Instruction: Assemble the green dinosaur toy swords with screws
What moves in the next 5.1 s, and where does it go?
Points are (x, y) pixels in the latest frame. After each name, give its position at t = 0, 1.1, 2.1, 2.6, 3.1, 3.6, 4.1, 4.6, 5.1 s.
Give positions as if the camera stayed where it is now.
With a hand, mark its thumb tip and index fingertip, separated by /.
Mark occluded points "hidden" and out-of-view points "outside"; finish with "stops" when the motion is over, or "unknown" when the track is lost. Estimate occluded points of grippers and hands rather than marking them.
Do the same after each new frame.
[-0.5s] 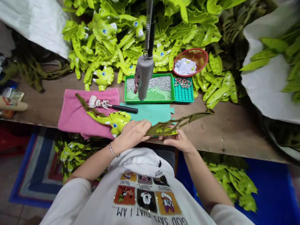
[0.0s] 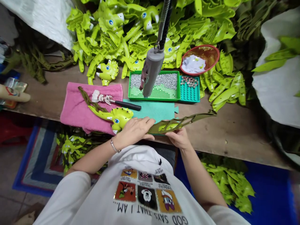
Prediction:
green and olive triceratops toy assembly: (133, 124) (134, 121) (129, 117) stops
curved lime-green plastic cover: hidden hidden (222, 96) (246, 91) (162, 123) (160, 125) (160, 125) (161, 124) (163, 122)
left hand: (154, 139)/(151, 124) (150, 130)/(150, 122) (156, 125)/(153, 125) (156, 124)/(153, 125) (159, 116)/(153, 127) (157, 126)/(153, 127) (161, 119)/(147, 124) (157, 131)/(153, 128) (157, 130)/(154, 126)
right hand: (164, 134)/(164, 127) (168, 123)/(172, 113) (225, 96)/(217, 92) (234, 92)/(245, 76) (164, 126)/(168, 117) (163, 127)/(162, 119) (163, 127)/(162, 122) (162, 127)/(164, 121) (176, 117)/(176, 122)

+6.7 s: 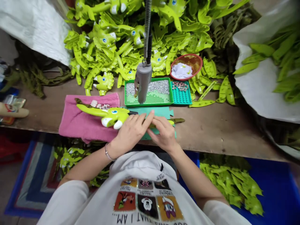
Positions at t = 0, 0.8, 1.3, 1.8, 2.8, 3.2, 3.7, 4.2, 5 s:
green and olive triceratops toy assembly: (128, 118) (145, 130) (145, 130) (145, 130) (145, 130) (143, 129) stops
left hand: (143, 125)/(152, 114) (124, 107)/(127, 104) (137, 91)/(139, 89) (133, 88)/(136, 86) (122, 118)/(121, 118) (109, 127)/(107, 124) (108, 127)/(106, 123) (115, 130)/(118, 128) (116, 131)/(119, 128)
right hand: (148, 127)/(144, 120) (165, 116)/(160, 111) (152, 88)/(149, 87) (147, 121)/(144, 122) (129, 124)/(129, 123) (128, 131)/(124, 133) (153, 92)/(152, 89) (157, 92)/(158, 92) (134, 145)/(129, 147)

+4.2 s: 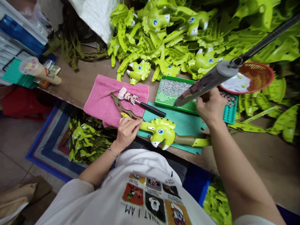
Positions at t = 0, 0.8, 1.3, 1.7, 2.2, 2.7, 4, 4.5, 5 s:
green and olive triceratops toy assembly: (171, 134) (171, 134) (171, 134) (175, 131) (172, 125) (170, 125) (161, 125) (165, 124) (168, 124)
curved lime-green plastic cover: (203, 142) (203, 142) (203, 142) (213, 138) (206, 134) hidden (192, 133) (192, 133) (196, 134)
grey electric screwdriver: (208, 82) (208, 82) (208, 82) (208, 82) (208, 82) (197, 70) (146, 98) (183, 111) (190, 110)
left hand: (140, 124)/(143, 123) (140, 125)/(145, 123) (132, 125)/(126, 115) (137, 117)/(132, 112) (143, 113)/(139, 110) (151, 114)/(141, 106) (148, 115)/(142, 109) stops
right hand: (197, 96)/(199, 97) (158, 146)/(153, 147) (175, 140)/(182, 125) (179, 138)/(178, 125) (178, 128)/(186, 109) (154, 99)/(163, 74) (132, 110)/(137, 108) (157, 112)/(160, 108) (158, 113)/(160, 107)

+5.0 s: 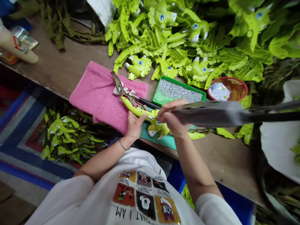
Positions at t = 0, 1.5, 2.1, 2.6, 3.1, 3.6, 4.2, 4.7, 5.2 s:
curved lime-green plastic cover: (195, 136) hidden hidden (205, 129) (203, 131) (193, 133) (195, 132) (204, 129) (200, 131)
grey electric screwdriver: (209, 114) (212, 147) (195, 137) (200, 81) (190, 80) (168, 79) (130, 78) (206, 81) (197, 82)
left hand: (149, 113)/(138, 106) (156, 133)/(152, 125) (155, 133)/(153, 128) (130, 112)/(121, 104) (132, 101)/(126, 96) (132, 101)/(128, 101) (131, 102)/(129, 100) (134, 111)/(131, 96) (138, 116)/(149, 111)
right hand: (162, 112)/(165, 107) (167, 137)/(172, 129) (157, 141)/(159, 136) (171, 84)/(171, 85) (165, 84)/(167, 83) unknown

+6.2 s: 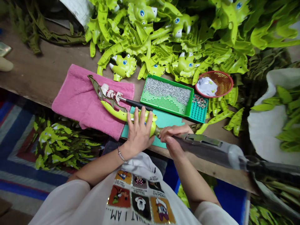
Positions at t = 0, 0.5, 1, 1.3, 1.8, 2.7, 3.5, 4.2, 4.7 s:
grey electric screwdriver: (209, 148) (225, 130) (201, 97) (200, 95) (244, 109) (224, 128) (230, 108) (241, 150) (256, 142)
left hand: (155, 133)/(151, 112) (154, 134)/(151, 112) (155, 134)/(151, 112) (155, 134)/(151, 112) (161, 132)/(166, 125) (162, 132)/(165, 124) (163, 134)/(166, 124) (170, 135)/(167, 124) (168, 135)/(167, 124)
right hand: (165, 138)/(170, 132) (171, 127)/(172, 119) (175, 94)/(178, 91) (173, 94)/(175, 91) (196, 102)/(201, 96) (184, 128)/(187, 125) (200, 100)/(200, 101) (196, 136)/(201, 132) (203, 131)/(203, 122)

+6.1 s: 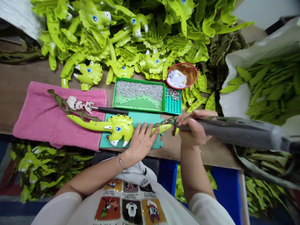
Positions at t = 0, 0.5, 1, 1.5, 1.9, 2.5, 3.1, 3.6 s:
green and olive triceratops toy assembly: (129, 131) (129, 130) (130, 130) (130, 129) (129, 131) (135, 139) (93, 169) (77, 149)
curved lime-green plastic cover: (162, 128) (162, 128) (161, 129) (160, 131) (158, 133) (164, 137) (145, 161) (71, 113)
grey electric screwdriver: (239, 133) (226, 136) (205, 128) (188, 124) (157, 102) (126, 98) stops
left hand: (150, 136)/(158, 128) (150, 136)/(159, 128) (151, 136)/(159, 128) (148, 138)/(157, 130) (102, 131)/(110, 112) (109, 141)/(118, 127) (67, 169)/(52, 163) (74, 168)/(61, 157)
right hand: (192, 120)/(198, 113) (187, 127)/(191, 124) (174, 125)/(180, 124) (162, 117)/(166, 106) (142, 110)/(146, 100) (176, 130)/(173, 124) (194, 125)/(199, 123) (102, 117)/(97, 110)

